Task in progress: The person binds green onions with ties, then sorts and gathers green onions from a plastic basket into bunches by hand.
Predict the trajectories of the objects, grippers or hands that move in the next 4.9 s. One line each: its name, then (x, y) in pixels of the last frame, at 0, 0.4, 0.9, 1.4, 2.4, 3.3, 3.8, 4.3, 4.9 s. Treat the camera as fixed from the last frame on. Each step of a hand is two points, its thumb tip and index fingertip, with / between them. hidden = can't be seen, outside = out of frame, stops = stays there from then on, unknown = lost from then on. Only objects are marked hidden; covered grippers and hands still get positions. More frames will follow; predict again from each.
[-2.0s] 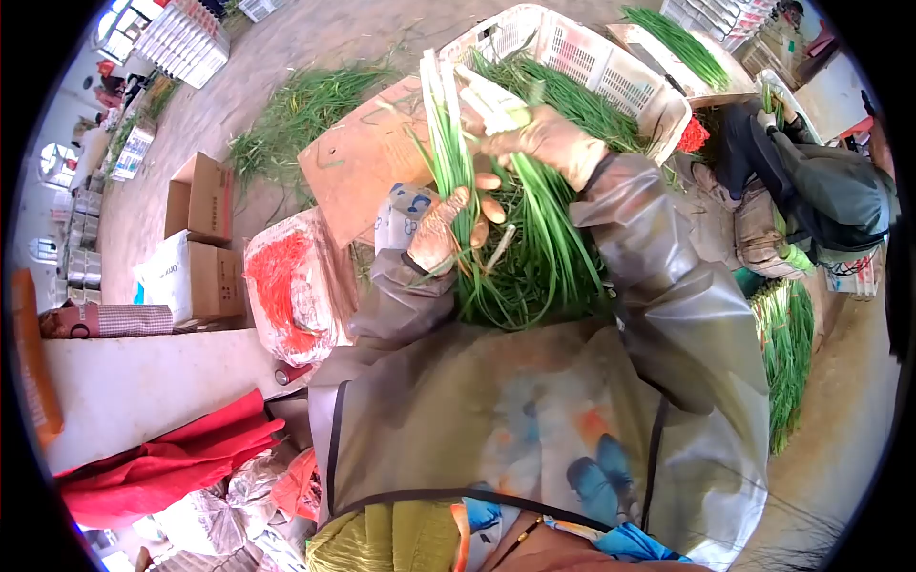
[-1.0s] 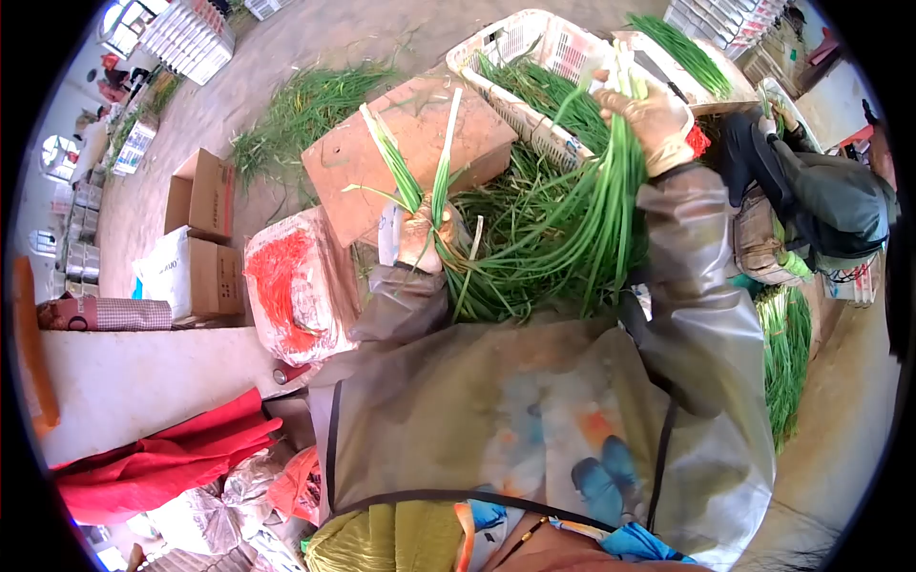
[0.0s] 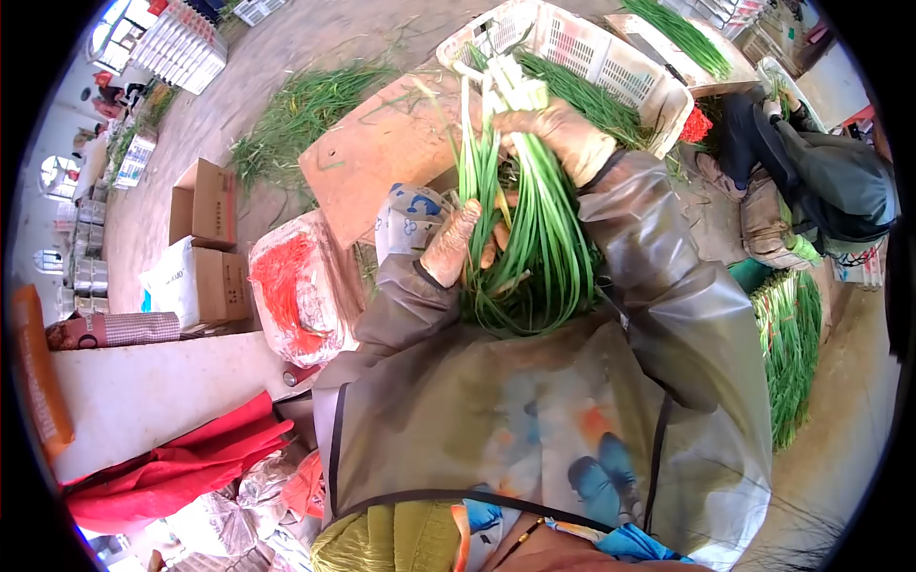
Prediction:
bunch of trimmed green onions: (538, 174) (529, 183) (542, 179) (532, 192) (535, 193) (600, 131) (591, 151) (555, 167) (570, 178)
small handful of green onions: (479, 179) (465, 184) (439, 178) (436, 187) (449, 182) (428, 192) (449, 171) (476, 187) (494, 197)
left hand: (469, 199)/(509, 202) (479, 195)/(489, 180) (458, 186)/(454, 171) (458, 187)/(449, 180) (465, 192)/(467, 181) (457, 195)/(458, 189) (453, 181)/(479, 184) (484, 195)/(495, 191) (499, 199)/(511, 202)
right hand: (500, 118)/(496, 114) (491, 141)/(493, 131) (515, 127)/(524, 106) (500, 152)/(496, 133) (499, 166)/(495, 153) (614, 56)/(595, 38) (575, 106)/(559, 90) (533, 111)/(526, 104) (547, 124)/(533, 113)

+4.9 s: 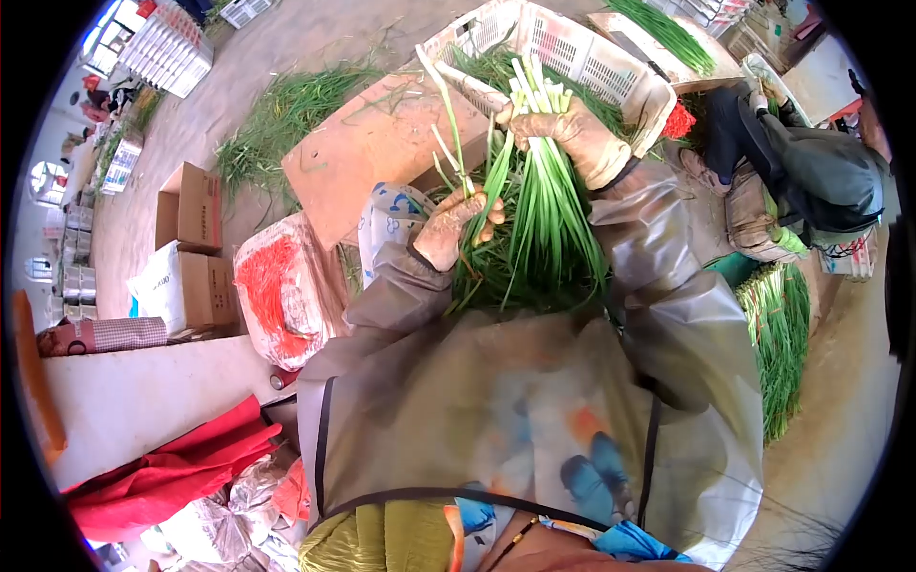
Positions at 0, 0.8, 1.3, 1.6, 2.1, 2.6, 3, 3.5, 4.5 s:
bunch of trimmed green onions: (548, 172) (689, 61) (588, 50) (460, 134) (453, 208) (305, 121) (301, 161) (298, 213) (353, 199)
left hand: (478, 195)/(491, 198) (493, 201)/(483, 186) (400, 48)/(404, 13) (446, 61)/(480, 57) (418, 144)/(469, 145) (279, 38)/(284, 5) (411, 176)/(409, 172) (386, 225)/(384, 211) (301, 257)/(300, 255)
right hand: (525, 118)/(510, 109) outside outside (415, 27)/outside (383, 112)/(389, 102) (501, 19)/(488, 32) (486, 135)/(481, 138) (364, 143)/(347, 153) (345, 211)/(346, 202)

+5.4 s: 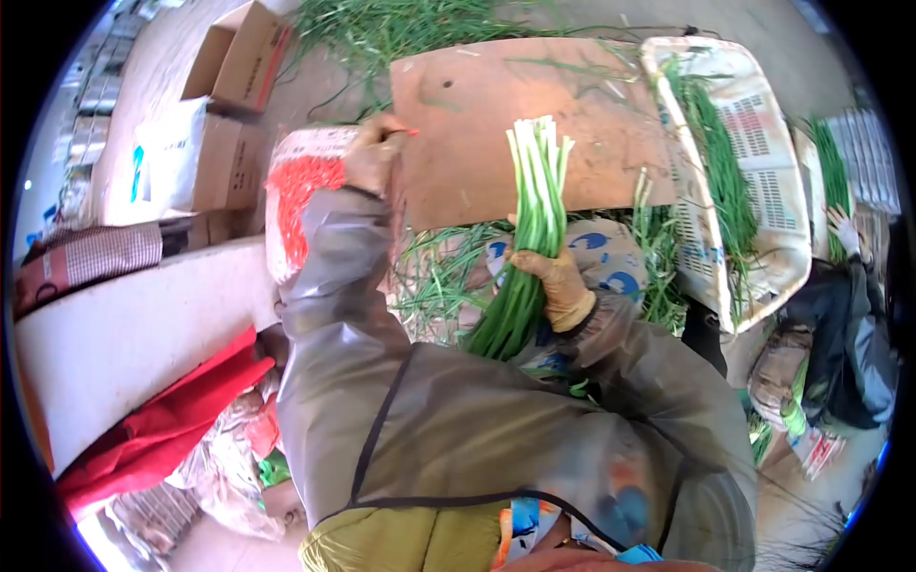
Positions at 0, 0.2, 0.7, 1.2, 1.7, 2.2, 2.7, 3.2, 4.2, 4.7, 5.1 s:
bunch of trimmed green onions: (535, 243) (547, 247) (527, 192) (486, 174) (499, 135) (491, 147) stops
red tie: (409, 133) (465, 130) (570, 135) (571, 156) (571, 183) stops
bunch of untrimmed green onions: hidden hidden hidden hidden hidden hidden hidden hidden (713, 200) (771, 189) (753, 218)
left hand: (405, 132)/(405, 130) (535, 119)/(532, 118) (489, 116)/(496, 104) (449, 120)/(455, 109) (505, 206)/(510, 156) (719, 287)/(732, 265) (705, 276)/(718, 266) (705, 275)/(718, 264) (703, 278)/(713, 265) (706, 276)/(715, 262) (753, 277)/(758, 261)
right hand: (518, 259)/(514, 227) (534, 257)/(532, 235) (522, 177)/(522, 171) (516, 142)/(530, 138) (610, 252)/(608, 251) (690, 306)/(691, 304) (732, 286)/(740, 282) (798, 217)/(803, 206) (734, 242)/(738, 246) (779, 226)/(777, 222) (751, 244)/(745, 245)

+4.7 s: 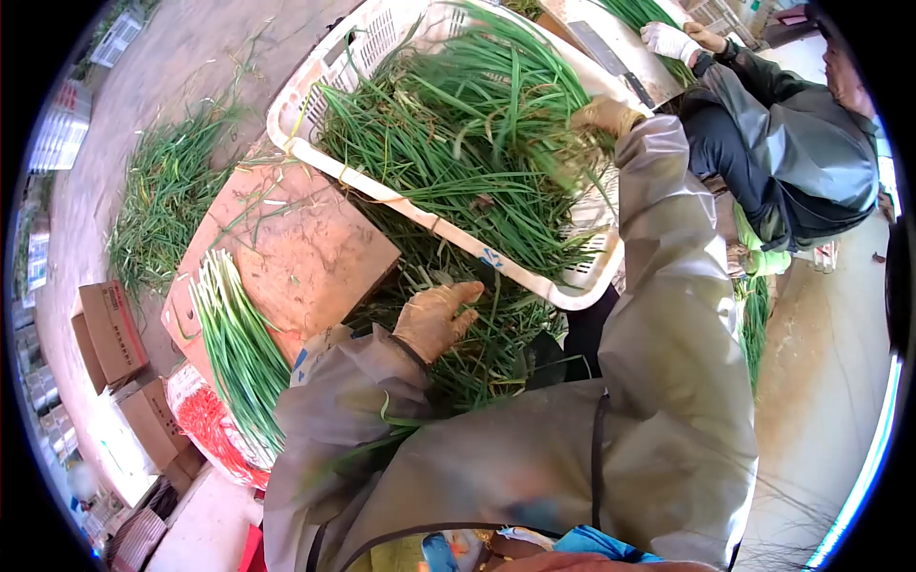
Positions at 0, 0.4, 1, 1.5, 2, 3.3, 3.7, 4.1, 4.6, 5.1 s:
bunch of untrimmed green onions: (530, 100) (524, 162) (535, 120) (593, 141) (533, 481) (343, 338) (368, 455) (267, 557) (322, 505) (312, 500)
left hand: (474, 315)/(478, 287) (539, 265)/(538, 234) (589, 297)/(593, 271) (624, 497)/(675, 462) (511, 515)/(524, 462) (276, 362)/(317, 298) (346, 433)/(362, 367) outside/(298, 515) (358, 541)/(351, 483) (359, 539)/(350, 476)
right hand: (572, 131)/(570, 126) (542, 194)/(538, 198) (568, 172)/(578, 154) (613, 256)/(606, 219) (592, 434)/(572, 437) (276, 361)/(283, 294) (425, 509)/(395, 486) (599, 446)/(572, 427) (543, 360)/(538, 343) (450, 384)/(437, 371)

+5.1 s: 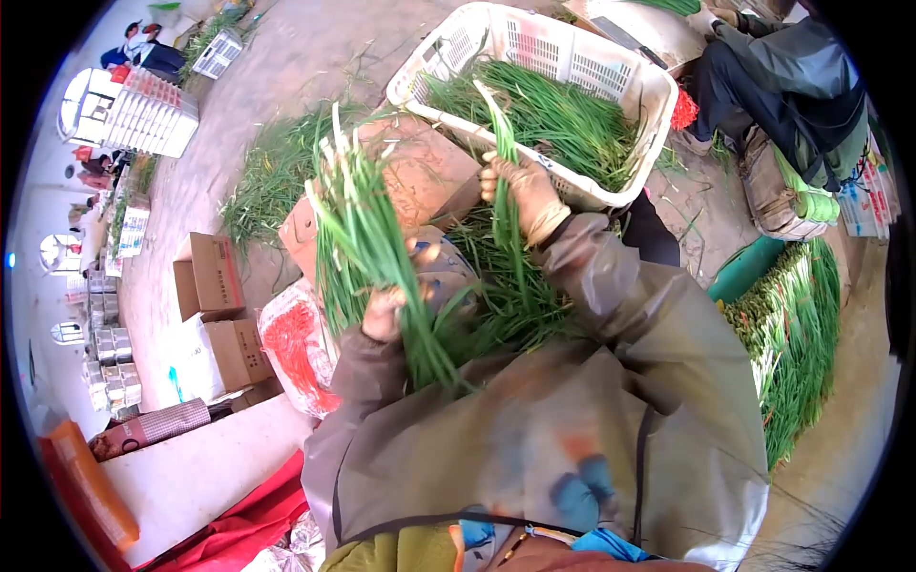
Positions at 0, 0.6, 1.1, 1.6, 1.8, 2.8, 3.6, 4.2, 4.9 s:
bunch of untrimmed green onions: (379, 243) (410, 268) (432, 295) (426, 295) (423, 305) (294, 342) (375, 281) (385, 266) (427, 256)
few green onion stalks: hidden hidden hidden hidden (517, 246) (647, 144) (519, 299) (517, 265) (492, 302)
left hand: (403, 295)/(416, 245) (421, 344)/(446, 287) (430, 372)/(455, 331) (429, 373)/(451, 333) (442, 378)/(455, 318) (313, 394)/(336, 335) (423, 353)/(428, 297) (432, 313)/(425, 278) (476, 303)/(464, 249)
right hand: (495, 159)/(489, 158) (509, 158)/(502, 159) (502, 215)/(493, 189) (550, 189)/(542, 172) (537, 156)/(523, 147) (663, 84)/(653, 81) (493, 237)/(511, 221) (493, 178)/(515, 173) (440, 274)/(454, 244)

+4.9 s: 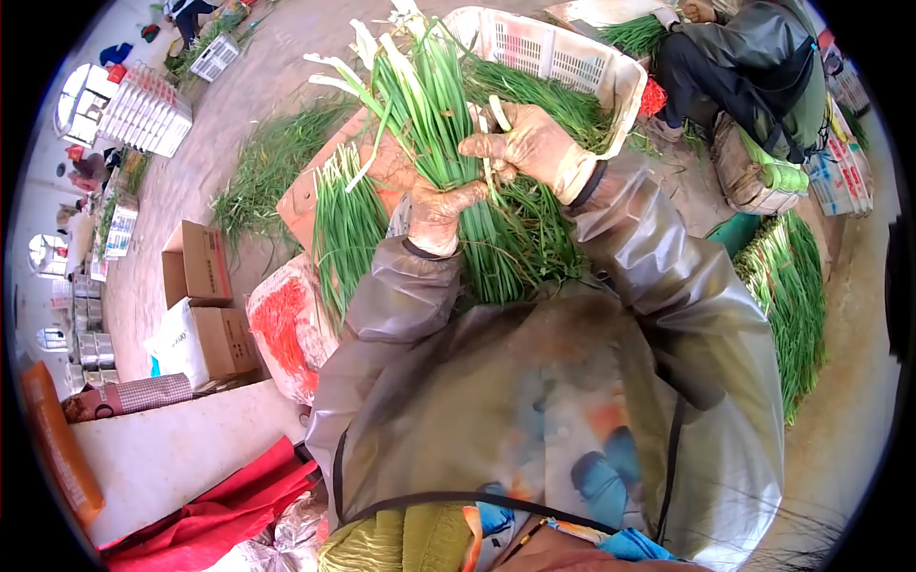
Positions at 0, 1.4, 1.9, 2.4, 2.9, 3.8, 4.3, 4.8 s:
bunch of untrimmed green onions: (447, 150) (425, 171) (430, 190) (436, 201) (431, 195) (405, 230) (419, 181) (378, 207)
few green onion stalks: (504, 179) (573, 128) (575, 69) (637, 96) (497, 144) (548, 203) (529, 188) (538, 178)
left hand: (488, 189)/(477, 147) (428, 235)/(452, 204) (430, 248)/(451, 241) (423, 276)/(456, 257) (439, 265)/(462, 208) (402, 275)/(437, 248) (437, 233)/(451, 206) (402, 249)/(409, 225)
right hand: (463, 145)/(471, 137) (488, 77)/(500, 99) (543, 79)/(548, 60) (540, 69)/(546, 61) (482, 97)/(478, 95) (512, 135)/(493, 129) (488, 127)/(479, 137) (498, 108)/(502, 98)

